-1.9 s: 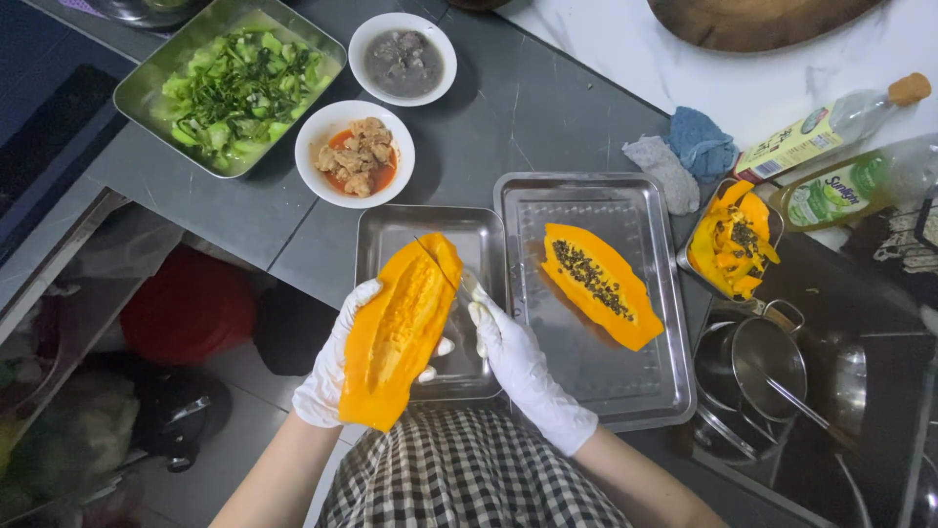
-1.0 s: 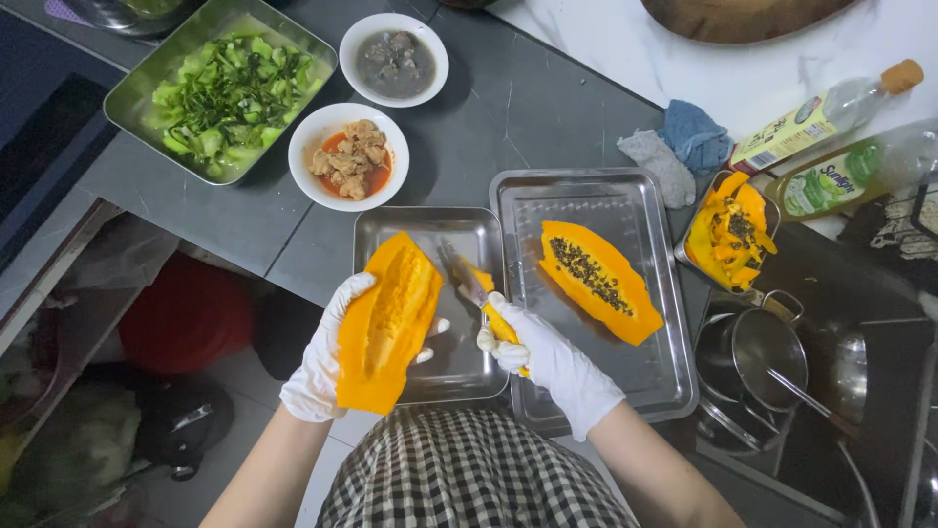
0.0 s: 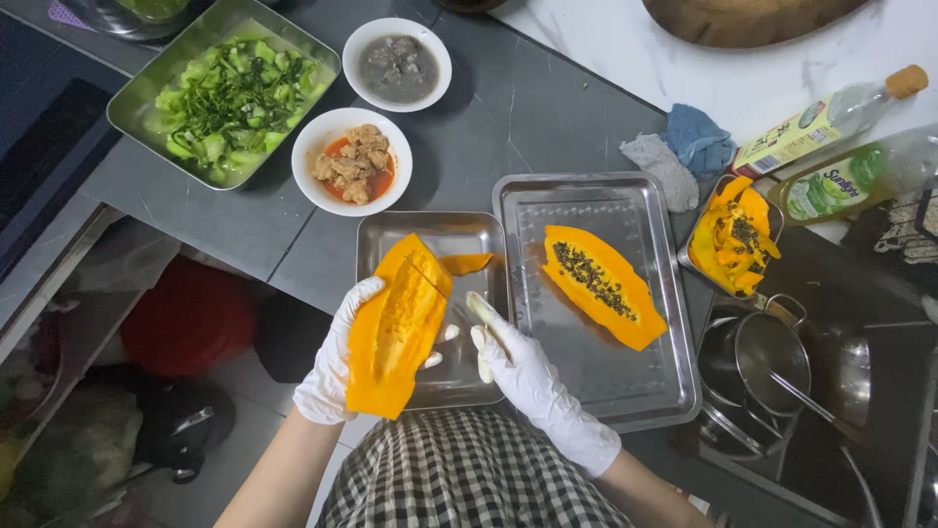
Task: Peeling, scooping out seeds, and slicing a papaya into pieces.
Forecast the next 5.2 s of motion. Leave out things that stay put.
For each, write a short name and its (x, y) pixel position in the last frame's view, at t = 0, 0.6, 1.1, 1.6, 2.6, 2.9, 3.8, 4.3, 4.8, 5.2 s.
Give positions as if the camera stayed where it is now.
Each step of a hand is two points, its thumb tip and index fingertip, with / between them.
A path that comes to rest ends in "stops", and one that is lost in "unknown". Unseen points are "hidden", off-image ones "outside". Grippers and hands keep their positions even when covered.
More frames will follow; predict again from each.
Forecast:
yellow-handled knife: (466, 321) (470, 318) (482, 317) (445, 262) (439, 271) (439, 272) (445, 309) (467, 335) (475, 344) (482, 352)
peeled, deseeded papaya piece: (396, 327) (400, 325) (407, 312) (415, 290) (420, 284) (420, 282) (412, 263) (417, 258) (430, 272) (407, 286)
left hand: (377, 282)/(429, 277) (383, 282)/(434, 279) (380, 274)/(429, 259) (386, 267)/(433, 243) (395, 257)/(428, 239) (398, 258)/(428, 235) (382, 238)/(412, 217) (382, 236)/(424, 210) (393, 250)/(427, 218) (388, 267)/(417, 239)
right hand: (480, 338)/(476, 298) (479, 338)/(478, 298) (499, 324)/(479, 307) (445, 272)/(446, 309) (429, 266)/(444, 307) (426, 266)/(442, 307) (440, 305)/(462, 362) (463, 346)/(479, 369) (473, 360)/(493, 361) (481, 367)/(480, 388)

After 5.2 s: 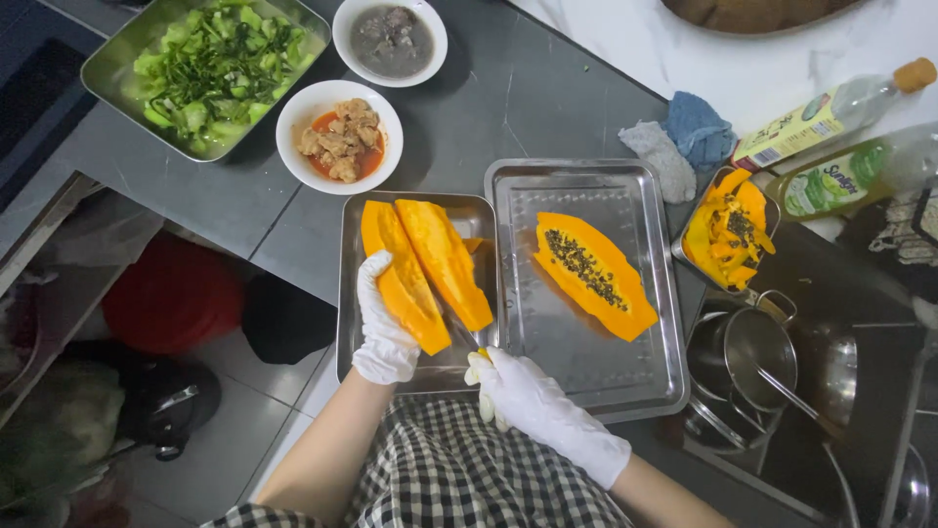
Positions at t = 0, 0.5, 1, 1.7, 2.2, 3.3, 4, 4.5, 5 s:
yellow-handled knife: (478, 345) (501, 331) (454, 299) (413, 297) (424, 304) (432, 320) (436, 310) (434, 330) (436, 331)
peeled, deseeded papaya piece: (403, 277) (396, 300) (390, 327) (362, 344) (361, 347) (365, 344) stops
left hand: (383, 258)/(413, 229) (380, 280)/(418, 254) (392, 297)/(426, 273) (366, 328)/(398, 303) (367, 320)/(396, 313) (383, 319)/(410, 293) (378, 319)/(408, 305) (385, 323)/(405, 315) (404, 331)/(419, 307)
right hand: (477, 361)/(476, 381) (509, 356)/(493, 359) (473, 318)/(467, 270) (428, 306)/(416, 276) (430, 295)/(424, 305) (431, 309)/(412, 303) (440, 293)/(439, 322) (427, 321)/(399, 307) (430, 324)/(407, 304)

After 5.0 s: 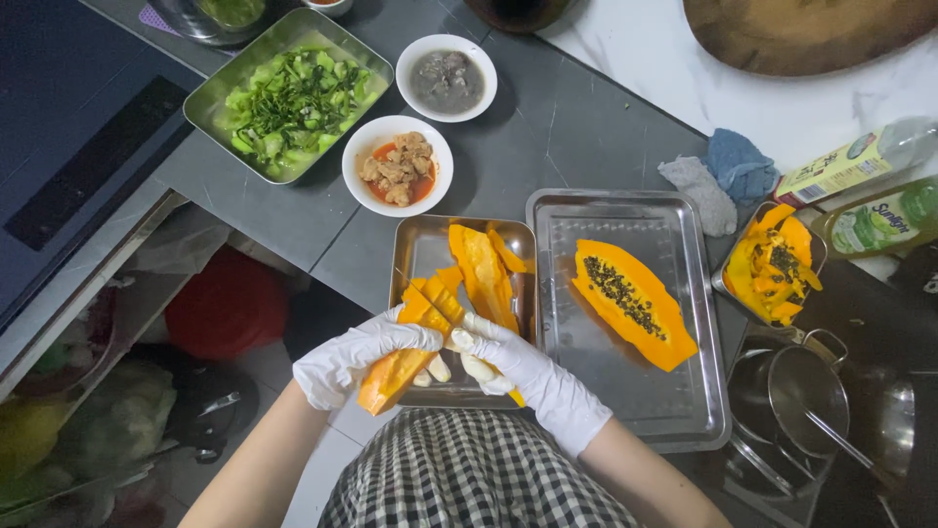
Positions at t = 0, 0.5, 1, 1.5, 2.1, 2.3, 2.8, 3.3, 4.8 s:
yellow-handled knife: (466, 342) (474, 329) (471, 338) (475, 342) (471, 350) (475, 350) (480, 333) (465, 342) (490, 340)
peeled, deseeded papaya piece: (403, 349) (393, 354) (409, 329) (420, 342) (417, 350) (415, 352) (411, 344) (415, 346) (401, 325)
left hand: (436, 339)/(451, 318) (417, 332)/(438, 326) (429, 321)/(445, 316) (447, 345)/(460, 330) (446, 356)/(456, 340) (443, 355)/(456, 342) (428, 336)/(449, 322) (437, 351)/(453, 320) (412, 329)/(425, 299)
right hand: (461, 335)/(440, 315) (476, 310)/(494, 352) (470, 330)/(452, 312) (471, 334)/(447, 324) (465, 339)/(452, 345) (475, 345)/(469, 352) (484, 317)/(479, 356) (463, 347)/(440, 326) (495, 321)/(476, 364)

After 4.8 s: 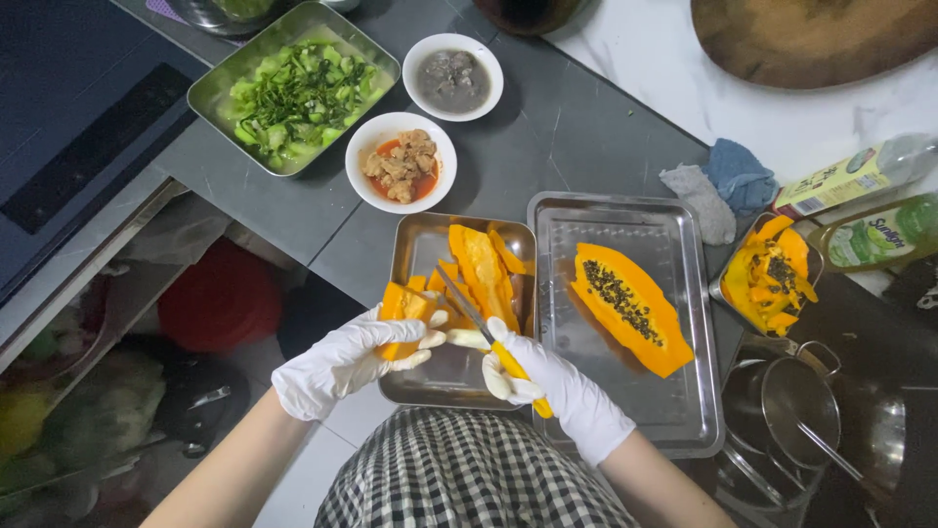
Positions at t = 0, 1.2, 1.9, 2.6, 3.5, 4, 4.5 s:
yellow-handled knife: (492, 340) (486, 363) (480, 349) (477, 361) (502, 357) (535, 341) (542, 345)
peeled, deseeded papaya piece: (405, 321) (441, 338) (430, 330) (433, 340) (430, 358) (458, 329) (546, 308)
left hand: (416, 325)/(429, 296) (450, 359)/(468, 335) (421, 356)/(460, 298) (401, 267)/(477, 313) (451, 328)/(445, 298) (437, 269)/(480, 282) (500, 265)/(541, 254)
right hand: (498, 321)/(476, 364) (479, 353)/(459, 348) (471, 356)/(444, 342) (473, 363)/(454, 350) (505, 351)/(479, 337) (540, 353)/(517, 313) (540, 361)/(571, 305)

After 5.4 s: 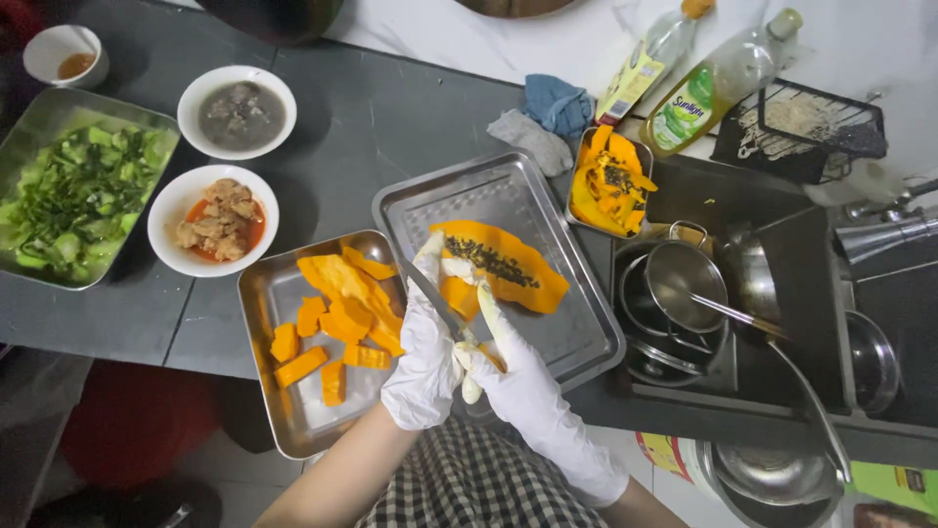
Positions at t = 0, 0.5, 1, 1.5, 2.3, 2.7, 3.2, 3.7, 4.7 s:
yellow-handled knife: (463, 331) (548, 301) (617, 283) (653, 225) (619, 209) (571, 250) (579, 247) (551, 262) (452, 313)
peeled, deseeded papaya piece: (459, 296) (552, 284) (619, 274) (593, 263) (336, 339) hidden hidden hidden hidden
long peeled papaya strip: (353, 298) (353, 298) (353, 298) (353, 298) (353, 298) (376, 291) (374, 304) (360, 311) (373, 312)
left hand: (424, 260)/(446, 237) (520, 250)/(533, 230) (612, 247)/(616, 234) (588, 234)/(594, 224) (342, 338)/(317, 317) (386, 267)/(301, 223) (392, 275)/(301, 228) (378, 275)/(273, 236) (300, 315)/(331, 254)
right hand: (463, 354)/(486, 293) (552, 329)/(558, 290) (626, 310)/(613, 286) (663, 209)/(655, 182) (615, 203)/(588, 187) (565, 241)/(540, 214) (573, 250)/(551, 219) (541, 264)/(518, 239) (446, 310)/(424, 304)

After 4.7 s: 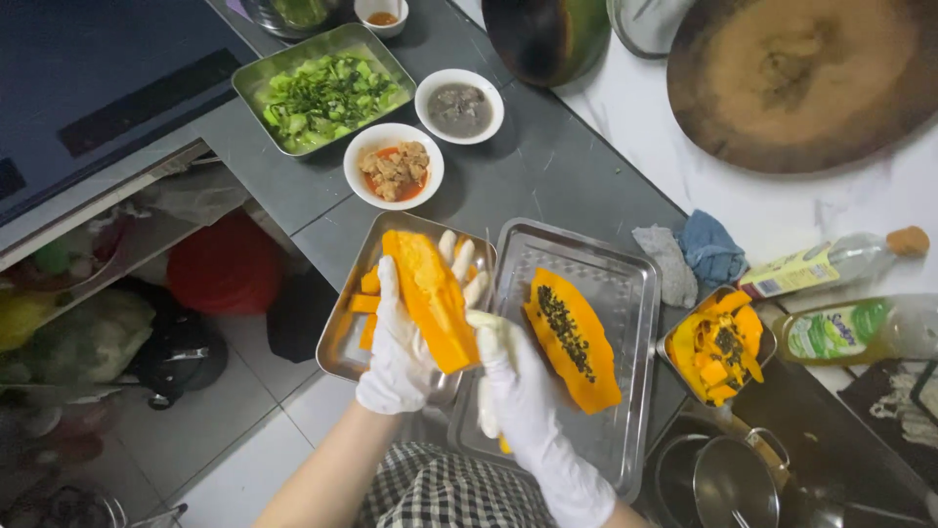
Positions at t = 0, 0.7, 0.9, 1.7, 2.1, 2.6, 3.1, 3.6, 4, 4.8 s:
yellow-handled knife: (488, 345) (447, 300) (445, 302) (446, 328) (447, 334) (447, 333) (448, 327) (467, 320) (452, 322) (460, 326)
long peeled papaya strip: (431, 301) (401, 319) (397, 324) (380, 328) (384, 325) (386, 330) (389, 330) (395, 329) (399, 324) (395, 313)
left hand: (383, 261)/(435, 236) (389, 278)/(407, 271) (386, 283)/(406, 276) (370, 282)/(396, 280) (379, 275)/(407, 277) (381, 280)/(413, 277) (383, 283)/(405, 274) (393, 285)/(417, 276) (388, 279)/(413, 269) (378, 267)/(420, 265)
right hand: (485, 336)/(472, 323) (457, 307)/(452, 275) (454, 308)/(448, 274) (448, 312)/(441, 291) (448, 317)/(446, 295) (445, 322)/(443, 294) (458, 319)/(443, 317) (473, 308)/(457, 317) (454, 322)/(457, 292) (461, 307)/(452, 290)

